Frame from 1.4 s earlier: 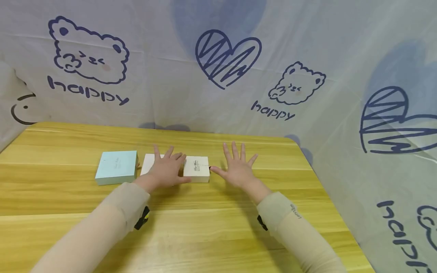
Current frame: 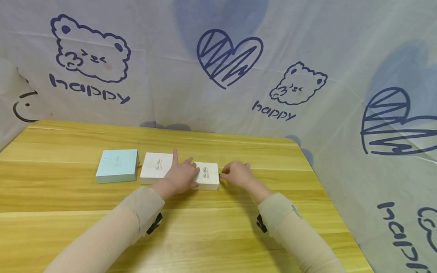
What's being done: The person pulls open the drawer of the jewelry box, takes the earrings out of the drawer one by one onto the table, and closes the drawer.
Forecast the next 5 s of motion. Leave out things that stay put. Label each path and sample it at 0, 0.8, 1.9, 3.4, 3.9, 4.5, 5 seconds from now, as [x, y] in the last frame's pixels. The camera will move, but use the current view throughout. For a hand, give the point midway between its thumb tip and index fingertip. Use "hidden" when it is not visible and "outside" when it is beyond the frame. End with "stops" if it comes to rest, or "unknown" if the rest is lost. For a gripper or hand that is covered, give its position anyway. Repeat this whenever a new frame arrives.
right hand: [219, 172] [221, 175] [225, 177] [229, 177] [233, 177] stops

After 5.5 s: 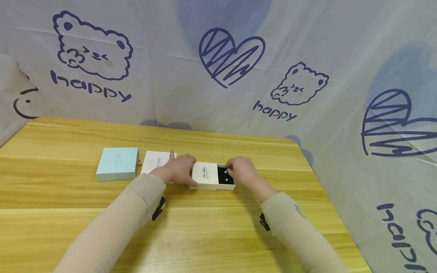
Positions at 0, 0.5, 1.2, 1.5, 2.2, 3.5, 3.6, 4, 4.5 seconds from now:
small pearl earring: [225, 171] [225, 170] [225, 170] [225, 170] [226, 170] [247, 166] [246, 167] [244, 169] [244, 170]
right hand: [225, 167] [222, 169] [223, 169] [223, 170] [224, 169] [245, 162] [244, 164] [243, 166] [242, 167]

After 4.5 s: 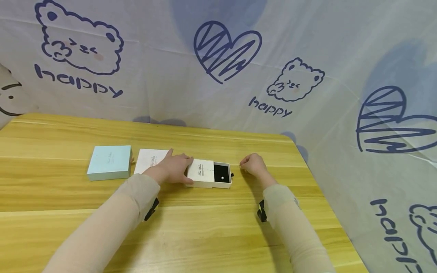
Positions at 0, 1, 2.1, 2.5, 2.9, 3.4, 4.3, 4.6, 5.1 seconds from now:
small pearl earring: [223, 177] [223, 177] [223, 171] [239, 162] [246, 167] [246, 170] [247, 171] [247, 171] hidden
right hand: [238, 164] [221, 170] [222, 169] [236, 160] [244, 164] [243, 167] [244, 157] [232, 159] [226, 172]

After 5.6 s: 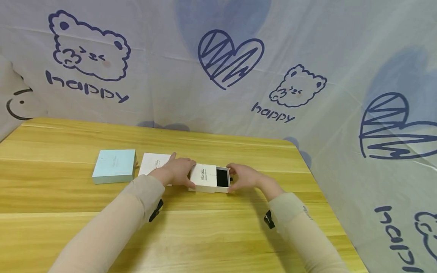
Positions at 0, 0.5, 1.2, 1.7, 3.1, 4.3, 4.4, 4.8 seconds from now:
small cream jewelry box with black pull tab: [206, 177] [206, 178] [205, 178] [205, 177] [207, 172] [208, 162] stops

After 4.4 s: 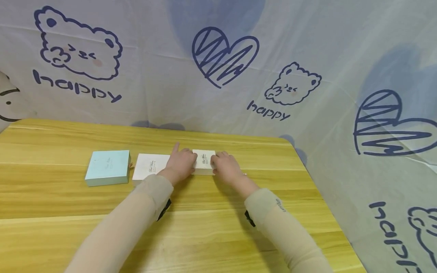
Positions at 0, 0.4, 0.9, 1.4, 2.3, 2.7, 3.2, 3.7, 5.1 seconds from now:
small cream jewelry box with black pull tab: [204, 162] [204, 160] [204, 159] [203, 154] stops
larger white jewelry box with pink drawer: [151, 167] [151, 167] [151, 167] [151, 167] [151, 167] [151, 167] [158, 171] [160, 172] [175, 176]
left hand: [194, 166] [194, 163] [193, 163] [193, 160] [192, 154] [181, 156] [157, 167] [159, 166] [178, 171]

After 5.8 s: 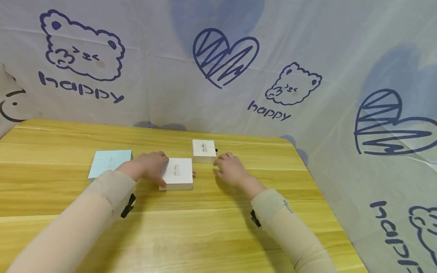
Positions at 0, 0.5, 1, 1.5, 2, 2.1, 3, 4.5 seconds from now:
larger white jewelry box with pink drawer: [177, 173] [184, 174] stops
right hand: [213, 166] [213, 167] [213, 167] [209, 168] [203, 171] [204, 172] [211, 173] [221, 173]

